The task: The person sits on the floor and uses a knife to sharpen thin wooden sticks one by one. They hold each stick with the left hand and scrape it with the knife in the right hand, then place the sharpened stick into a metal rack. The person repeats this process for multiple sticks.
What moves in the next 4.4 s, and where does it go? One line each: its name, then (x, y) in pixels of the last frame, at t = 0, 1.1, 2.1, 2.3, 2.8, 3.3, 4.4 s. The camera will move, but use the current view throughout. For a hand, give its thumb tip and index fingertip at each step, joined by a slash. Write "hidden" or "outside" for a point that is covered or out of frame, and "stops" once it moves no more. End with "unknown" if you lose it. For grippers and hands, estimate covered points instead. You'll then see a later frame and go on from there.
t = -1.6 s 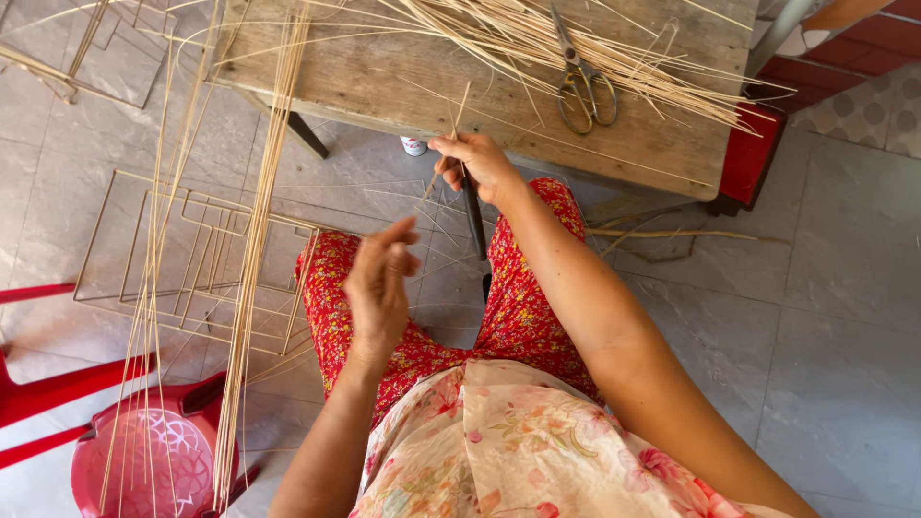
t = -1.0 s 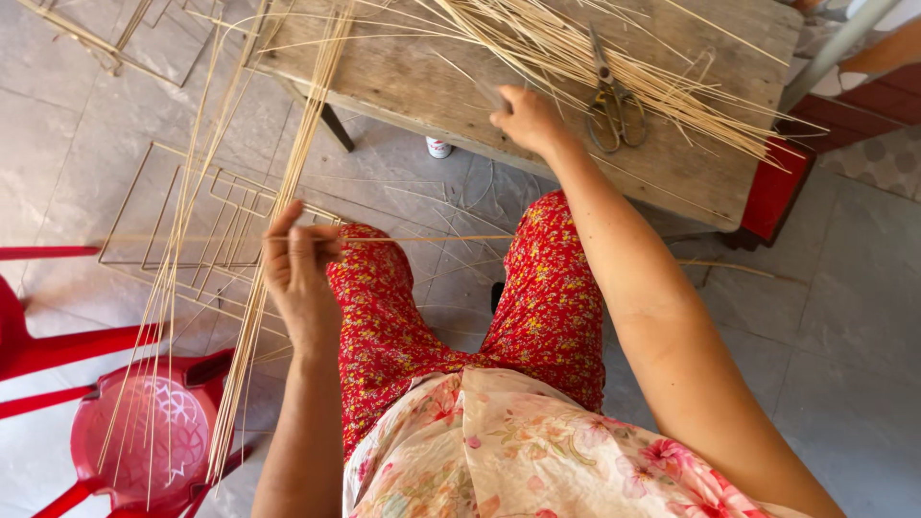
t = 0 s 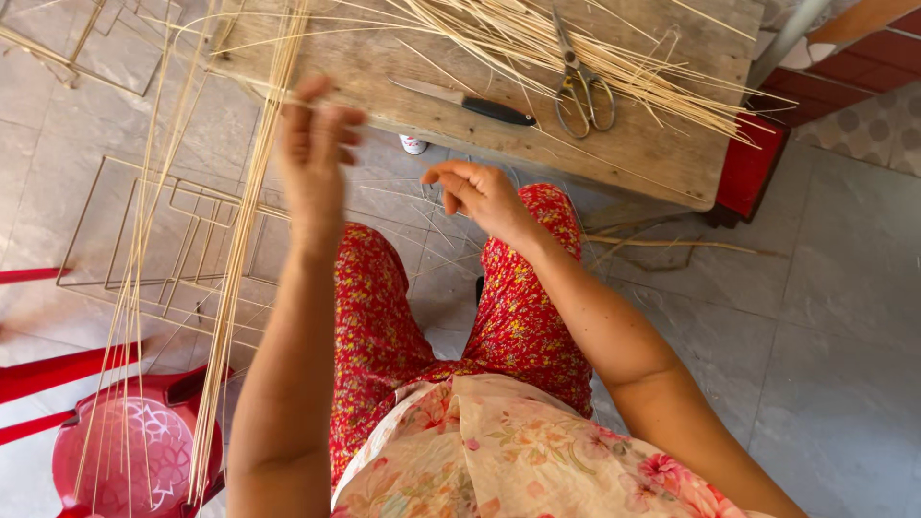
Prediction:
metal scissors: (577, 76) (668, 82) (653, 57) stops
long thin wooden stick: (295, 98) (372, 70) (396, 59) (398, 63) (464, 91) (447, 102) hidden
straight thin wooden stick: (712, 17) (712, 17) outside outside outside (333, 54) (381, 91)
left hand: (331, 114)/(333, 95) (399, 77)/(412, 65) (420, 75)/(436, 70) (416, 73)/(431, 67) (468, 84)/(457, 71) (433, 85)/(451, 70) (181, 328)/(184, 305)
right hand: (441, 177)/(424, 182) (696, 117)/(700, 85) (709, 37)/(708, 24) (711, 7)/(711, 7) (560, 86)/(553, 81) (450, 150)/(450, 151) (454, 138)/(450, 138)

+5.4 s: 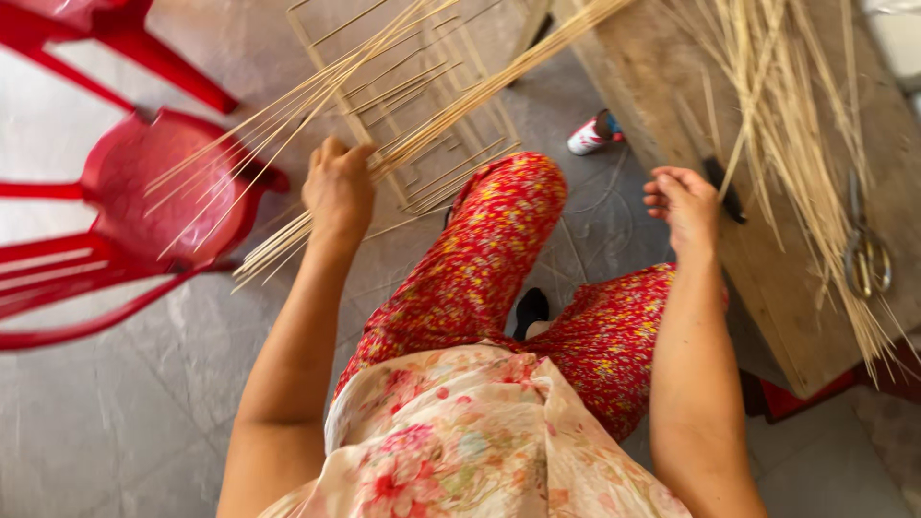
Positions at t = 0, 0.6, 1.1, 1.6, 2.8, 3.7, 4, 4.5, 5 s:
black-handled knife: (709, 161) (709, 161) (711, 155) (720, 165) (744, 231) (808, 269) (797, 267) stops
straight thin wooden stick: (748, 115) (744, 123) (746, 98) (770, 96) hidden hidden hidden hidden hidden
long thin wooden stick: hidden hidden (625, 171) (469, 55) (702, 212) (752, 229) stops
left hand: (358, 169)/(374, 149) (370, 170)/(376, 150) (591, 193)/(622, 176) (503, 65)/(511, 56) (669, 234)/(698, 204) (733, 235)/(765, 217) (726, 238)/(760, 217) stops
right hand: (663, 178)/(659, 173) (672, 178)/(666, 174) (707, 173)/(717, 160) (707, 176)/(719, 169) (678, 240)/(674, 236) (767, 305)/(775, 222) (757, 300)/(757, 224) (751, 302)/(755, 227) (750, 297)/(760, 224)

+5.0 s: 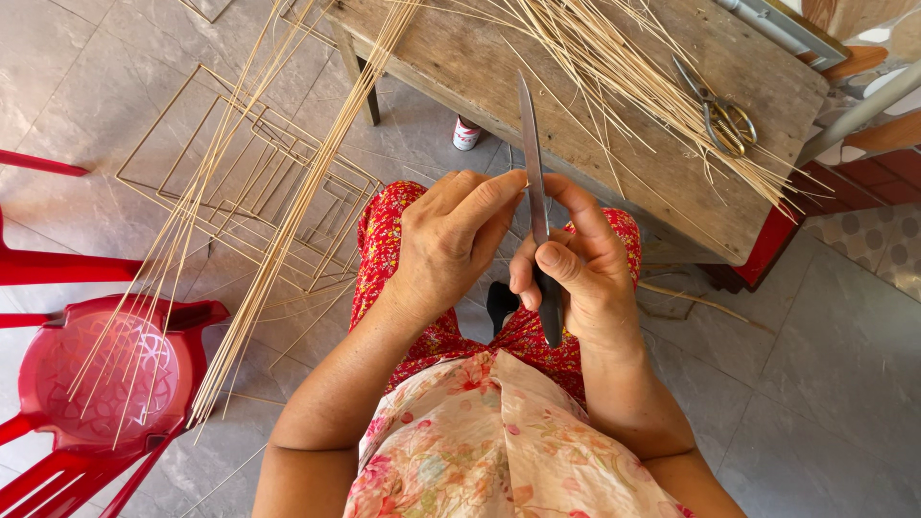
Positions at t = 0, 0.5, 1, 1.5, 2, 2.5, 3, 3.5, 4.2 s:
black-handled knife: (538, 213) (538, 212) (541, 218) (545, 219) (539, 221) (509, 243) (515, 231) (499, 243) (500, 242)
long thin wooden stick: (524, 189) (523, 184) (523, 194) (530, 199) (533, 182) (516, 159) (503, 150) (489, 133) (485, 142)
left hand: (512, 203)/(521, 174) (515, 196)/(521, 172) (523, 207)/(525, 186) (524, 209)/(530, 188) (520, 200)/(516, 168) (526, 162)/(510, 156) (518, 180)/(515, 120) (504, 98)/(506, 89) (494, 124)/(493, 120)
right hand: (550, 247)/(540, 178) (553, 240)/(536, 173) (556, 250)/(539, 178) (558, 252)/(537, 183) (547, 237)/(531, 182) (511, 239)/(496, 201) (514, 222)/(500, 193) (495, 233)/(483, 210) (497, 231)/(485, 211)

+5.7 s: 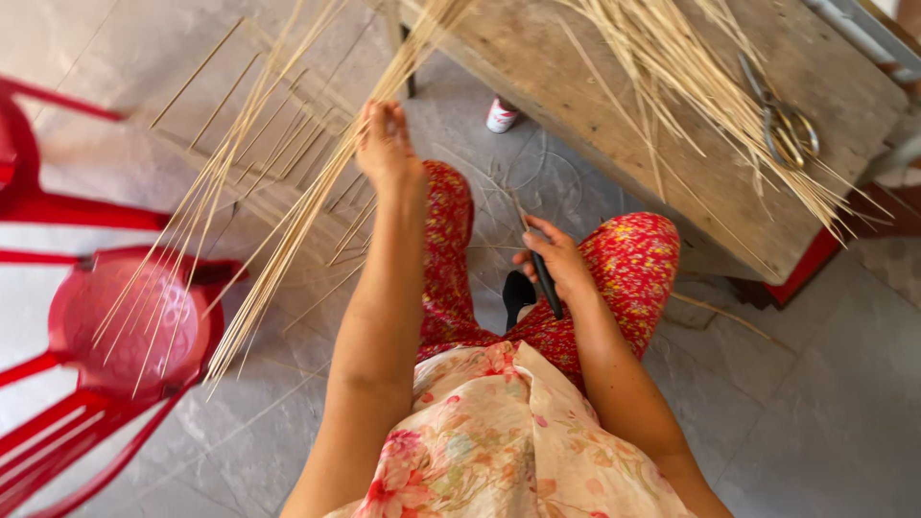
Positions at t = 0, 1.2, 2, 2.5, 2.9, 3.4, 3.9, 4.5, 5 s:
black-handled knife: (530, 242) (591, 151) (618, 135) stops
metal scissors: (777, 117) (777, 117) (791, 126) (797, 142) (759, 236) (727, 232) stops
bundle of short sticks: hidden hidden hidden hidden hidden hidden (818, 157) (831, 161) (770, 159)
left hand: (375, 107)/(372, 100) (422, 99)/(422, 85) (590, 153)/(609, 119) (593, 142)/(601, 125) (599, 138)/(606, 125) (602, 134)/(611, 124) (603, 133)/(608, 122) (598, 128)/(604, 118) (599, 126)/(603, 115)
right hand: (526, 237)/(523, 219) (599, 153)/(605, 129) (790, 150)/(809, 123) (808, 168)/(821, 154) (776, 262)/(788, 236) (747, 165)/(757, 162) (798, 151)/(806, 150) (827, 159)/(832, 153) (853, 156)/(848, 154)

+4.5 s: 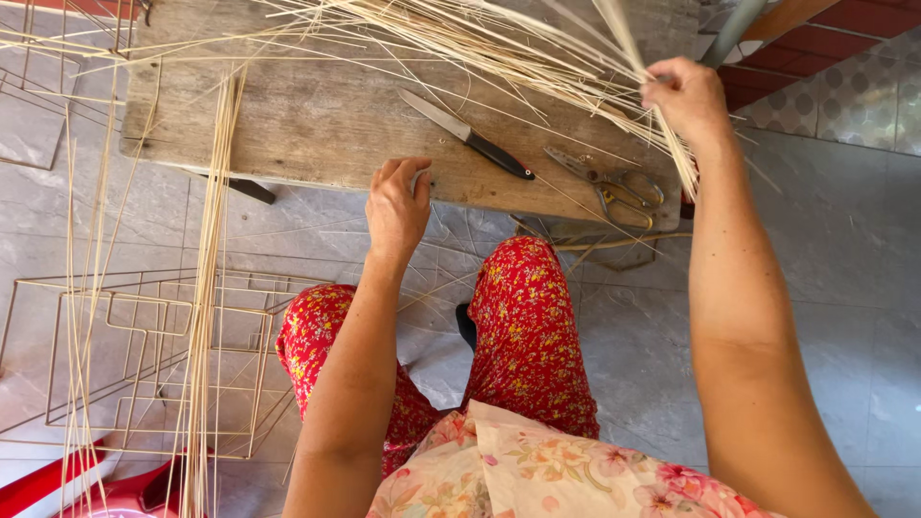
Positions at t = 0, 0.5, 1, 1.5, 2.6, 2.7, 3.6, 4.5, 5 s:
few long thin sticks: hidden (626, 43) (727, 89) (349, 137) (327, 124) (330, 124) (334, 122) (341, 124) (347, 131)
bundle of short sticks: (651, 94) (463, 85) stops
bundle of long sticks: hidden hidden hidden hidden (448, 49) (438, 55) (505, 13) (551, 8) (593, 33)
left hand: (425, 175)/(424, 164) (424, 174)/(422, 162) (448, 172)/(448, 158) (380, 152)/(403, 153) (348, 136)/(375, 129) (349, 135)/(376, 128) (355, 136)/(380, 131) (360, 139)/(386, 132) (363, 139)/(389, 134)
right hand: (650, 86)/(653, 78) (668, 76)/(664, 75) (716, 105)/(704, 97) (462, 120)/(453, 117) (475, 67)/(478, 65) (463, 72)/(469, 63) outside outside outside

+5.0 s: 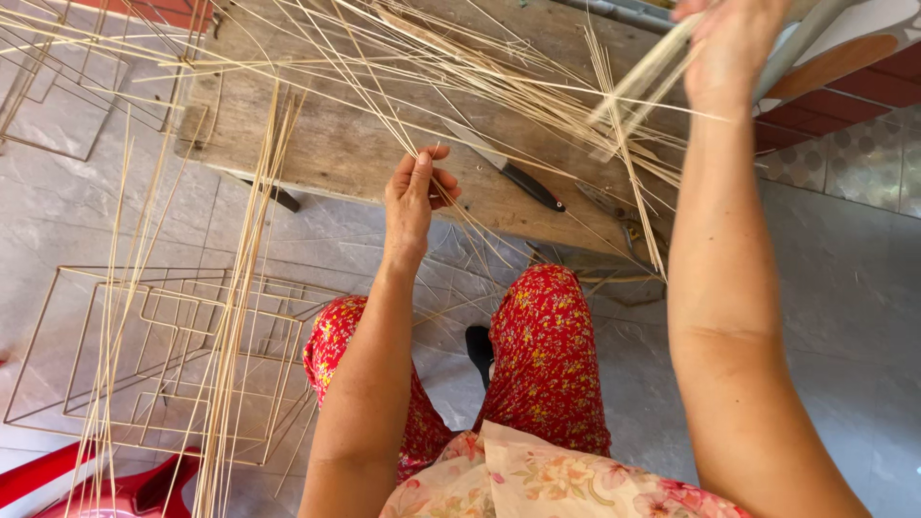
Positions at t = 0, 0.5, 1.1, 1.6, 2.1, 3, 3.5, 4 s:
few long thin sticks: (407, 144) (411, 140) (415, 142) (402, 132) (373, 136) (478, 86) (484, 74) hidden
bundle of long sticks: (651, 72) (692, 75) (699, 73) (602, 63) (633, 57) (713, 99) (699, 80) (525, 124)
left hand: (423, 153)/(446, 150) (425, 152)/(447, 149) (432, 154)/(453, 153) (420, 149)/(442, 148) (391, 150)/(411, 144) (472, 83)/(496, 73) (496, 105)/(495, 98) (349, 23)/outside
right hand: outside outside (772, 28)/(764, 26) (593, 55)/(576, 56) (640, 104)/(632, 98) (700, 179)/(684, 173) (705, 217)/(688, 210) (626, 267)/(608, 265)

